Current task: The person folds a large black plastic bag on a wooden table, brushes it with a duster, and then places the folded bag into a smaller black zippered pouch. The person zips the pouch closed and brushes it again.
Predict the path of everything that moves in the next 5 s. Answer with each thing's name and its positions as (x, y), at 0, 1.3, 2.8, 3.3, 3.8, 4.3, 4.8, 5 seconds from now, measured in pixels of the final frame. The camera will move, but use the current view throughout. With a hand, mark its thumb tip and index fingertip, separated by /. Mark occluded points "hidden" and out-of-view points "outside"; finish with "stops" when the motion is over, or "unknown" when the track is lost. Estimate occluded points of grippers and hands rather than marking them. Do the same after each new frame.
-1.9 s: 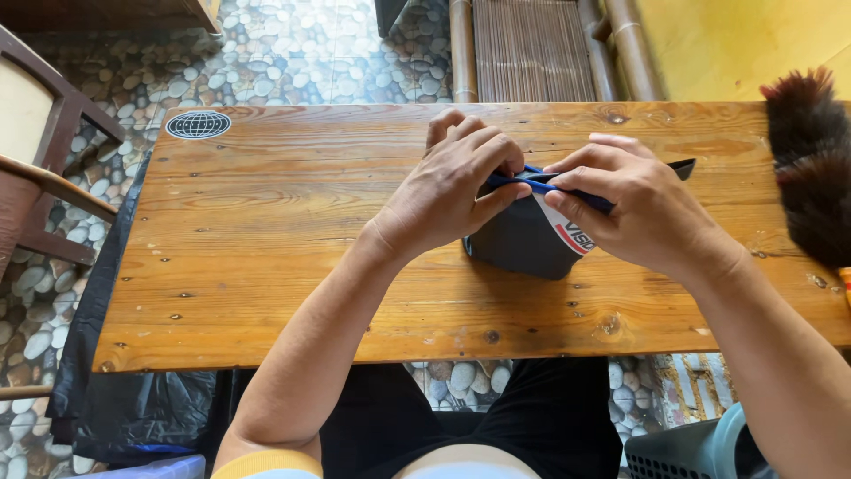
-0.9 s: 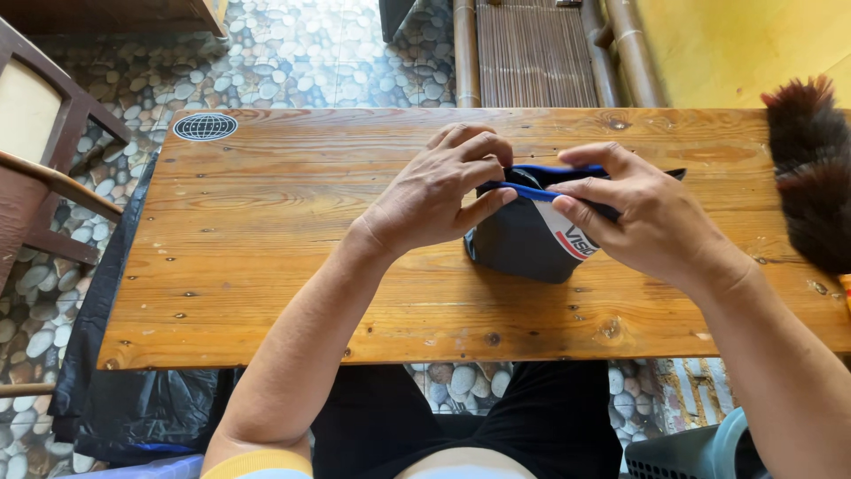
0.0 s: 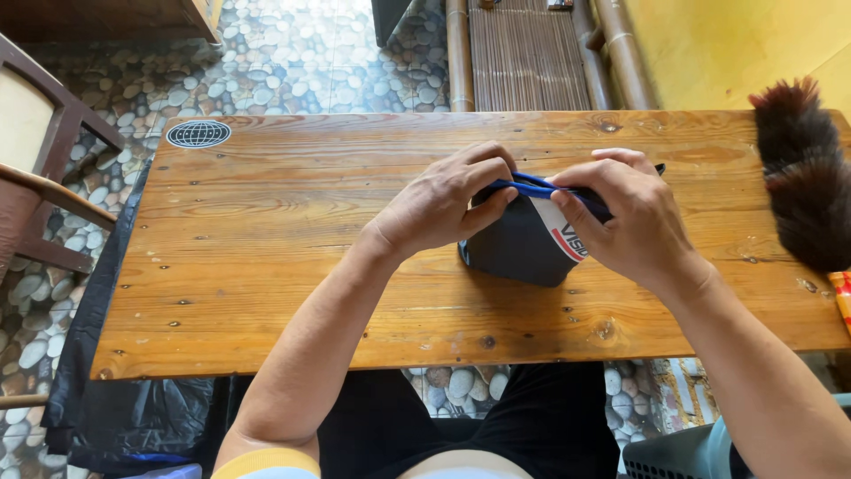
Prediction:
black zippered pouch: (532, 228) (527, 240) (529, 241) (527, 244) (545, 253) (542, 254) (551, 250) (549, 250)
left hand: (515, 191)/(508, 190) (509, 207)/(509, 198) (490, 222)/(494, 188) (507, 214)/(503, 200) (506, 222)/(511, 200) (513, 227)/(514, 208) (514, 224)/(516, 208) (519, 224)/(516, 212)
right hand: (559, 192)/(556, 181) (550, 209)/(546, 205) (531, 214)/(539, 205) (527, 221)/(538, 209) (480, 226)/(482, 193) (486, 227)/(486, 214) (500, 205)/(503, 200) (504, 205)/(498, 190)

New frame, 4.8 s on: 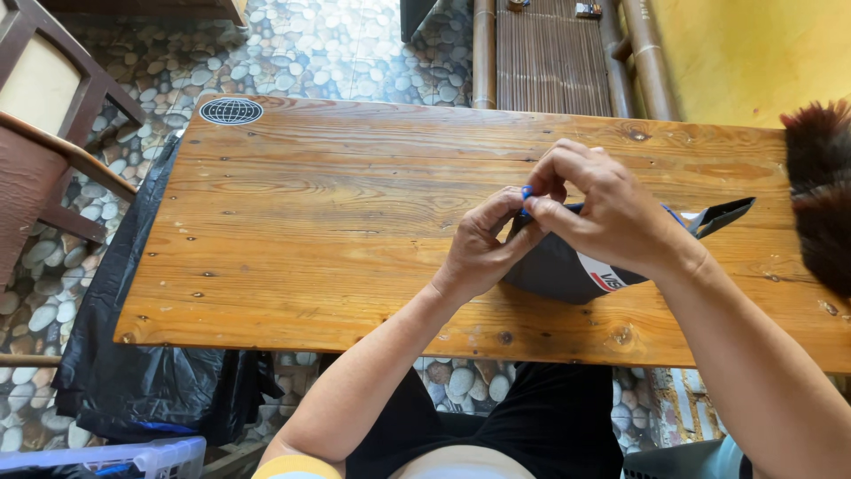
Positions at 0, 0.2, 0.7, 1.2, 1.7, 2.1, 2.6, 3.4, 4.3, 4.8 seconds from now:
black zippered pouch: (580, 250) (578, 250) (576, 250) (573, 250) (574, 249) (570, 248) (566, 241) (561, 244) (556, 252) (555, 257)
left hand: (543, 223)/(547, 206) (548, 222)/(547, 211) (548, 222)/(545, 214) (550, 221)/(545, 217) (540, 217)/(545, 213) (537, 206)/(546, 194) (517, 211)/(529, 203) (553, 236)/(532, 193) (547, 244)/(539, 200) (549, 236)/(544, 216)
right hand: (532, 202)/(536, 197) (536, 202)/(532, 187) (535, 200)/(525, 199) (538, 201)/(528, 200) (556, 194)/(541, 203) (586, 195)/(566, 193) (591, 235)/(585, 220) (580, 231)/(581, 216) (561, 247)/(563, 232) (556, 242)/(560, 220)

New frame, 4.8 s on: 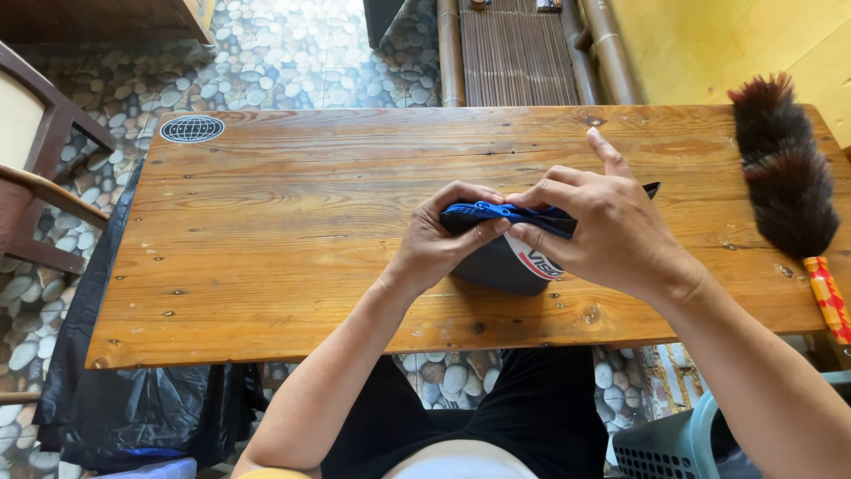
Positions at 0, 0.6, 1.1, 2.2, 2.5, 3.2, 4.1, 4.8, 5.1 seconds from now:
left hand: (505, 225)/(499, 206) (497, 225)/(500, 208) (497, 224)/(495, 208) (492, 225)/(489, 209) (494, 219)/(497, 200) (493, 224)/(494, 204) (544, 244)/(517, 228) (543, 244)/(520, 222) (540, 245)/(534, 216)
right hand: (511, 230)/(514, 209) (509, 229)/(514, 220) (492, 217)/(503, 208) (505, 211)/(498, 205) (548, 208)/(542, 204) (574, 242)/(567, 220) (557, 236)/(562, 229) (550, 251)/(553, 227) (546, 240)/(549, 231)

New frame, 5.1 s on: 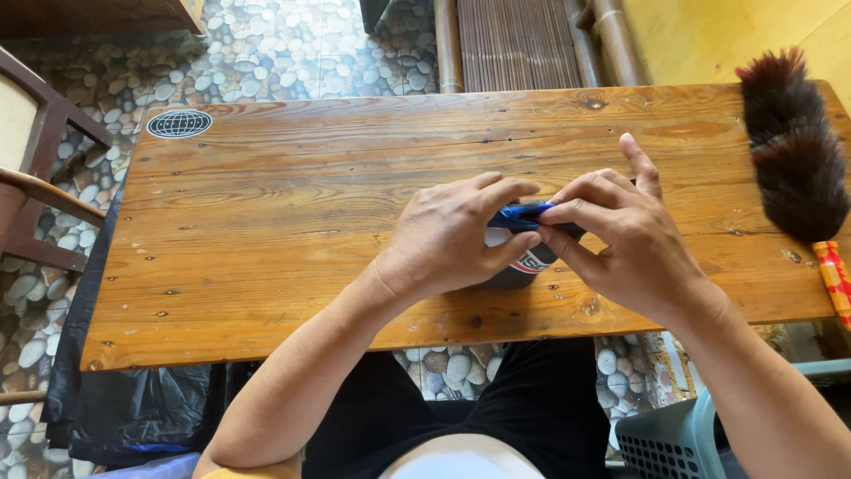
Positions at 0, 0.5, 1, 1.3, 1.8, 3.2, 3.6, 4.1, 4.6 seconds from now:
black zippered pouch: (512, 246) (509, 249) (502, 250) (501, 251) (497, 251) (499, 243) (518, 198) (498, 198) (494, 196)
left hand: (534, 238)/(527, 208) (533, 231)/(523, 218) (497, 227)/(511, 213) (497, 225)/(514, 170) (504, 233)/(514, 172) (518, 240)/(508, 167) (469, 216)/(463, 180) (454, 151)/(440, 172) (463, 143)/(444, 170)
right hand: (540, 233)/(543, 223) (539, 232)/(539, 222) (499, 223)/(527, 215) (500, 218)/(519, 207) (512, 210)/(509, 199) (532, 255)/(530, 191) (561, 201)/(572, 170) (530, 195)/(539, 180) (524, 190)/(537, 183)

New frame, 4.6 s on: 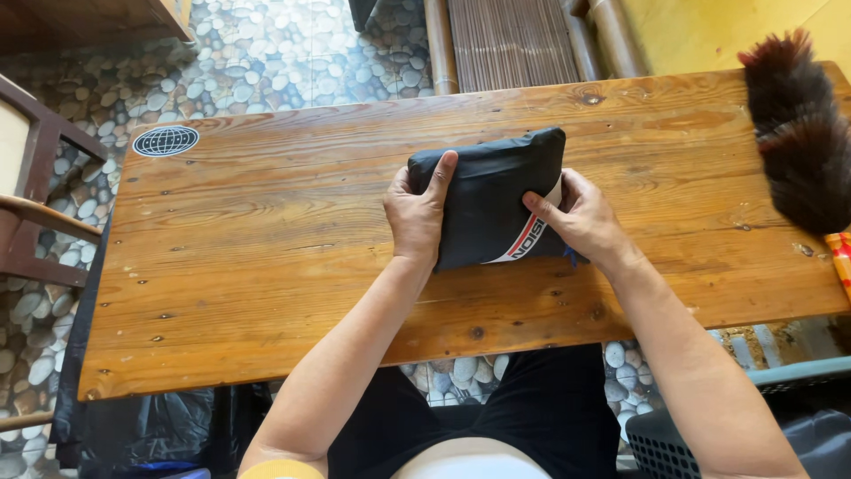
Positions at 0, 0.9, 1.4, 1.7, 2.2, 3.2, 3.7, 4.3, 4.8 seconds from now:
black zippered pouch: (492, 201) (474, 187) (463, 188) (466, 175) (498, 185) (539, 243) (566, 222) (468, 140) (476, 139)
feather duster with orange handle: (807, 160) (809, 162) (500, 246) (481, 263) (706, 157) (752, 165) (742, 156) stops
left hand: (457, 149)/(439, 177) (392, 140)/(409, 177) (370, 148)/(389, 163) (387, 158)/(392, 163) (436, 172)/(443, 179) (453, 278)/(507, 241) (492, 253)/(515, 195) (445, 154)/(426, 145) (418, 153)/(419, 144)
right hand: (523, 194)/(536, 184) (814, 232)/(836, 236) (606, 308)/(585, 267) (610, 314)/(578, 276) (722, 294)/(704, 288) (772, 244)/(786, 209) (604, 244)/(605, 175) (505, 132)/(508, 139) (508, 134)/(510, 144)

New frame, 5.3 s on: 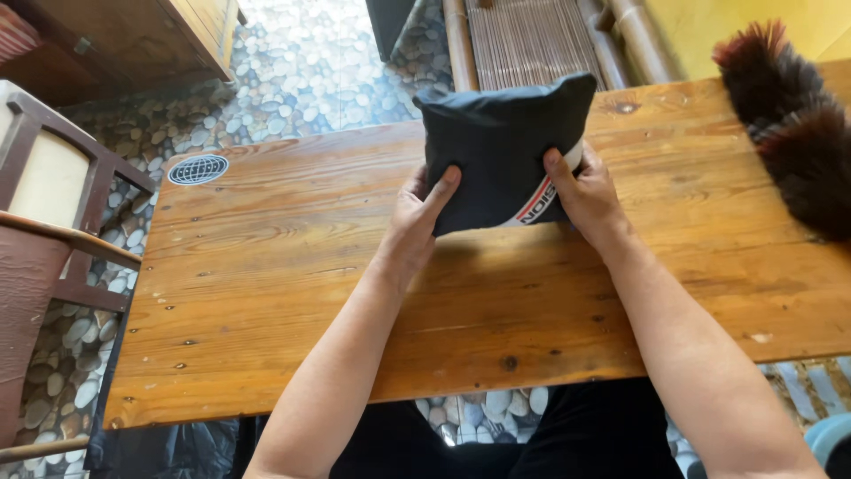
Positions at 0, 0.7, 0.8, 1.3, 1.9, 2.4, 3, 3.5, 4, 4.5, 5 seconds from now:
black zippered pouch: (505, 156) (483, 172) (481, 173) (482, 187) (494, 188) (495, 184) (512, 178) (510, 182) (498, 177) (508, 180) (508, 180)
feather duster with orange handle: (806, 156) (806, 156) (806, 156) (806, 156) (806, 156) (806, 156) (806, 156) (806, 156) (806, 156) (820, 155) (640, 169)
left hand: (459, 161)/(457, 161) (431, 146)/(435, 167) (420, 141)/(432, 156) (434, 144)/(430, 165) (438, 153)/(433, 174) (426, 148)/(436, 171) (474, 171)/(461, 166) (454, 160)/(462, 176) (442, 168)/(409, 141) (454, 170)/(437, 144) (454, 173)/(432, 142)
right hand: (543, 148)/(546, 153) (519, 165)/(532, 169) (517, 167)/(529, 171) (553, 139)/(532, 143) (548, 134)/(543, 160) (553, 133)/(546, 160) (575, 126)/(564, 160) (587, 124)/(561, 150) (564, 145)/(582, 120) outside (700, 276)/(710, 234)

